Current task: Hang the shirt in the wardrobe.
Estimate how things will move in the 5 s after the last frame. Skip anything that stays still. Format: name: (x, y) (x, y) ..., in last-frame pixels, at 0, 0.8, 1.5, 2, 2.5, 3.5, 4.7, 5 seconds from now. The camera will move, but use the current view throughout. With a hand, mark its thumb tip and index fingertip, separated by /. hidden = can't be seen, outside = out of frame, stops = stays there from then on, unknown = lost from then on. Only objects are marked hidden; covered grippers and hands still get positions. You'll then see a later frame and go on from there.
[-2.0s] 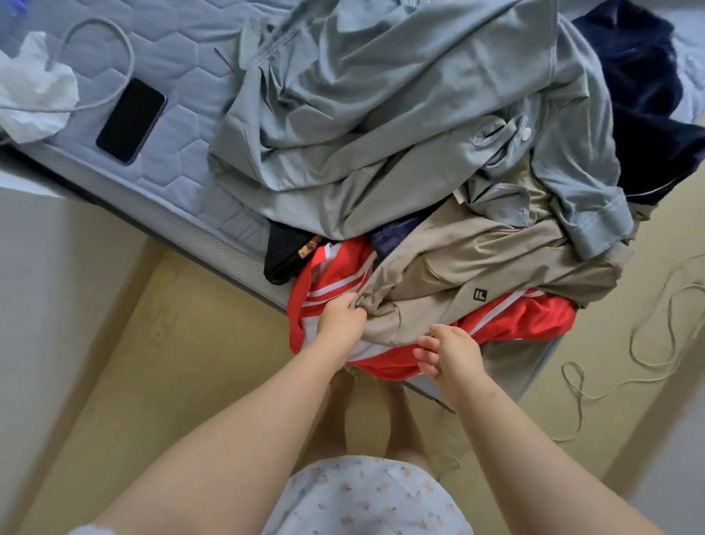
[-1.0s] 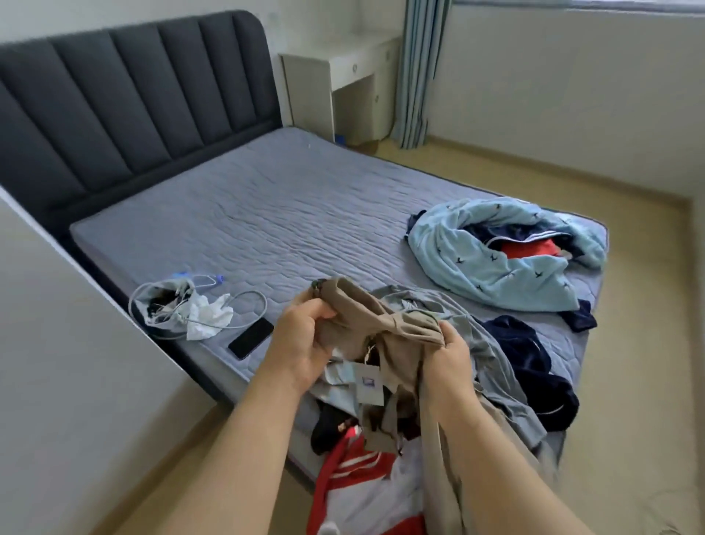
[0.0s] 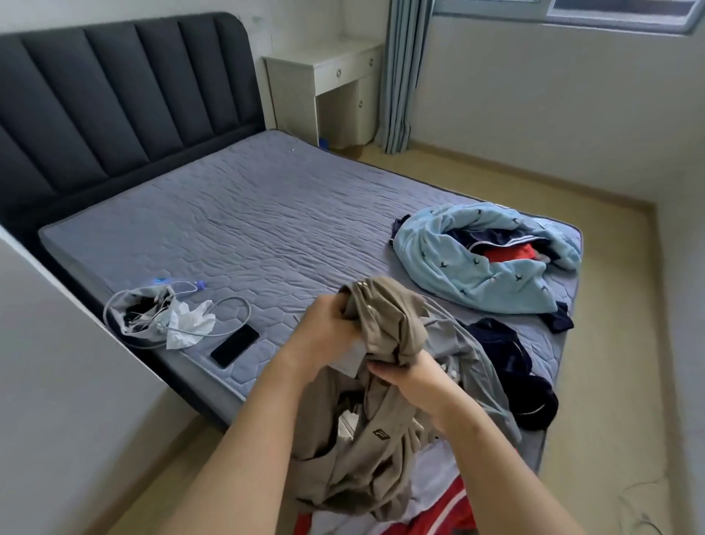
brown zip-neck shirt: (363, 408) (382, 390) (355, 309) (370, 385) (375, 396) (350, 348) (357, 256) (360, 368)
left hand: (375, 319)/(369, 322) (357, 372)/(367, 392) (314, 143)/(365, 156) (317, 287)/(326, 291) (397, 329)/(374, 291) (333, 201)/(327, 186) (315, 148)/(318, 137) (268, 276)/(267, 278)
right hand: (366, 362)/(368, 342) (431, 313)/(397, 315) (387, 263)/(383, 243) (419, 306)/(401, 297) (424, 302)/(404, 304) (379, 257)/(379, 239) (412, 167)/(401, 150) (427, 276)/(426, 261)

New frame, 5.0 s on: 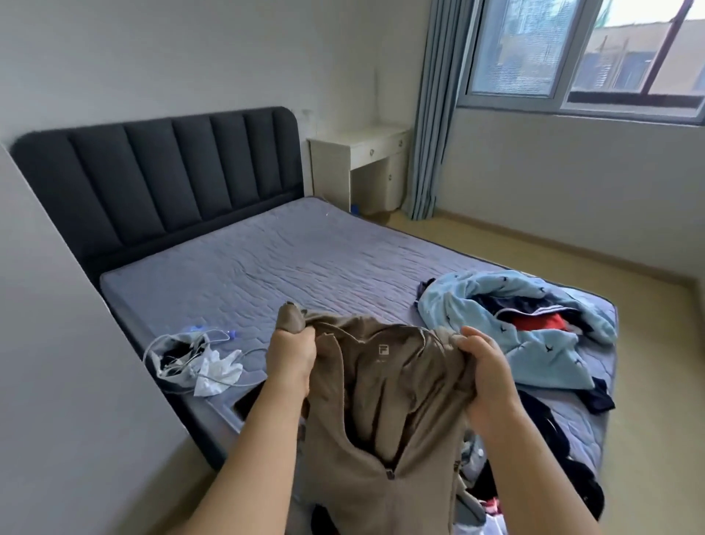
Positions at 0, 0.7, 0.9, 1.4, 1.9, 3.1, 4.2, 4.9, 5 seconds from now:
brown zip-neck shirt: (386, 425) (370, 455) (330, 462) outside hidden hidden hidden hidden hidden
left hand: (307, 330)/(305, 331) (285, 345)/(290, 328) (261, 353)/(265, 335) outside unknown
right hand: (451, 339)/(450, 326) (452, 402)/(450, 403) (365, 446)/(345, 389) (106, 507)/outside unknown

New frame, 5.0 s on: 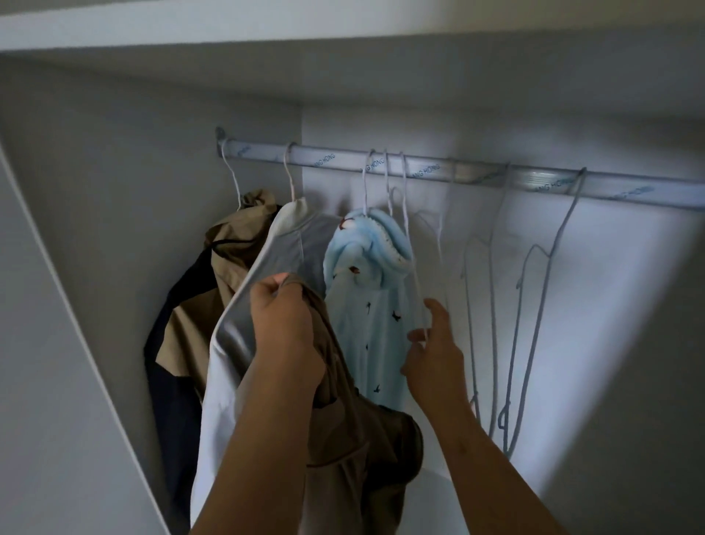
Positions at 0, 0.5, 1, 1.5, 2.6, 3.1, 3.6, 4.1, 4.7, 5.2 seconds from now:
brown zip-neck shirt: (352, 441) (344, 422) (340, 437) (323, 429) outside hidden hidden hidden hidden hidden
white wire hanger: (392, 210) (392, 210) (392, 210) (398, 280) (283, 391) hidden hidden hidden hidden hidden
thin wire hanger: (419, 287) (465, 288) (383, 520) stops
left hand: (284, 278)/(289, 277) (295, 272)/(297, 268) (293, 278)/(301, 276) (274, 275)/(283, 269) (184, 394)/(186, 383) outside unknown
right hand: (415, 338)/(416, 295) (474, 333)/(460, 316) (431, 325)/(428, 306) (390, 336)/(395, 319) (352, 498)/(323, 533) unknown

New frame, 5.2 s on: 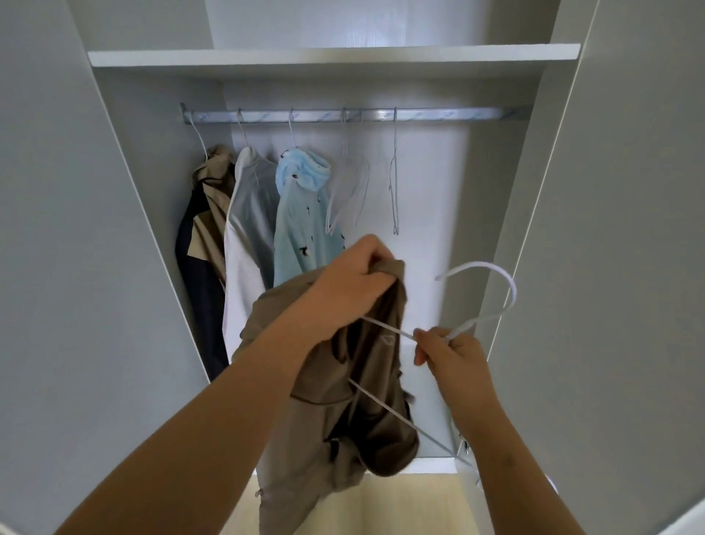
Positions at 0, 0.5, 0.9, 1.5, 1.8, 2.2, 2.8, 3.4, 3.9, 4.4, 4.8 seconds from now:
brown zip-neck shirt: (331, 392) (355, 422) (355, 410) (319, 398) (301, 395) (301, 397) (298, 417) (301, 404) (306, 409) (324, 426) (330, 443)
white wire hanger: (424, 370) (448, 381) (421, 310) (384, 264) (345, 261) (313, 252) (304, 301) (322, 274) (305, 268) (311, 311) (318, 333)
left hand: (392, 264)/(396, 266) (414, 331)/(408, 325) (368, 285)/(369, 283) (326, 252)/(333, 246) (286, 245)/(292, 240) (257, 238)/(256, 241) (247, 281)/(248, 284) (265, 260)/(270, 255) (249, 258)/(254, 253) (252, 291)/(249, 297) (264, 316)/(256, 324)
right hand: (418, 328)/(419, 361) (446, 342)/(446, 370) (501, 329)/(496, 330) (370, 372)/(362, 369) (390, 376)/(385, 376) (393, 372)/(396, 385) (413, 380)/(410, 375) (410, 397)/(407, 400) (473, 400)/(461, 384) (455, 372)/(444, 369) (493, 360)/(482, 365)

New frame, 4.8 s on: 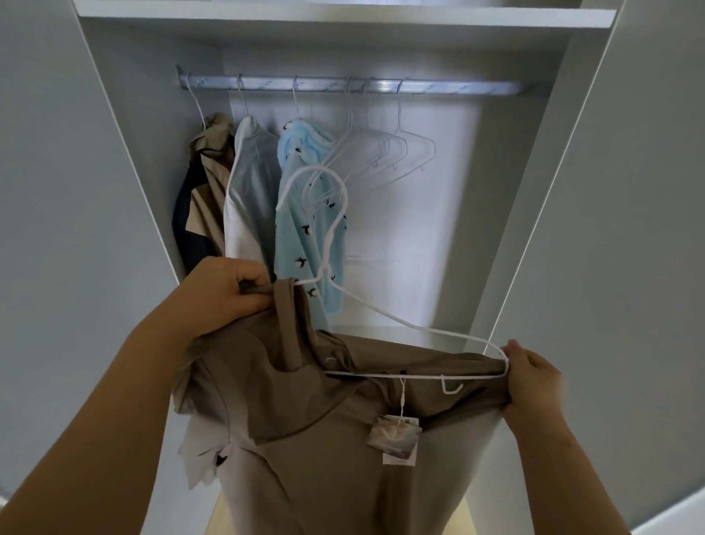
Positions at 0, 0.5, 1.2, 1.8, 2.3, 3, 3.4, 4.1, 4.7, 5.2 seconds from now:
brown zip-neck shirt: (342, 425) (350, 432) (367, 415) (384, 417) (391, 413) (392, 424) (382, 421) (389, 412) (393, 424) (385, 424)
white wire hanger: (331, 314) (374, 338) (410, 333) (424, 335) (417, 330) (428, 344) (398, 354) (415, 329) (427, 312) (416, 308)
left hand: (274, 295)/(266, 304) (320, 306)/(313, 315) (362, 318)/(356, 317) (358, 275)/(352, 266) (301, 279)/(309, 281) (333, 294)/(306, 305) (347, 239)/(358, 253) (367, 246)/(368, 239) (383, 295)/(378, 290) (363, 295)/(365, 282)
right hand: (506, 345)/(494, 350) (491, 308)/(480, 320) (422, 346)/(434, 353) (427, 339)/(427, 354) (423, 339)/(431, 358) (443, 340)/(448, 357) (411, 348)/(419, 367) (426, 322)/(429, 339) (480, 301)/(478, 324) (464, 302)/(472, 294)

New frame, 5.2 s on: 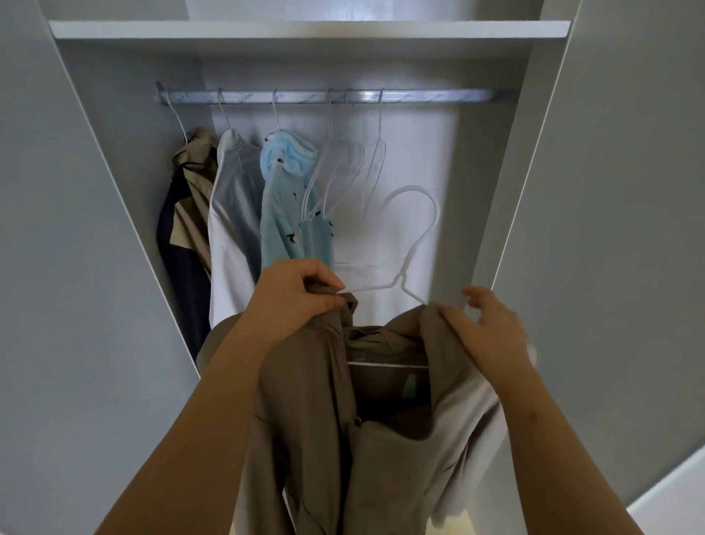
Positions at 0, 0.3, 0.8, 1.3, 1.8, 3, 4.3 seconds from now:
brown zip-neck shirt: (369, 425) (359, 430) (363, 421) (364, 430) (376, 432) (384, 341) (321, 199)
white wire hanger: (394, 309) (396, 331) (378, 307) (379, 325) (396, 322) (397, 272) (318, 140)
left hand: (342, 299)/(343, 286) (337, 322)/(341, 307) (322, 302)/(318, 287) (322, 318)/(322, 302) (327, 284)/(319, 275) (324, 250)/(331, 249) (283, 162)/(273, 146)
right hand: (441, 302)/(449, 293) (443, 289)/(438, 302) (441, 314)/(469, 299) (421, 300)/(422, 322) (432, 302)/(433, 326) (414, 287)/(407, 285) (314, 158)/(319, 155)

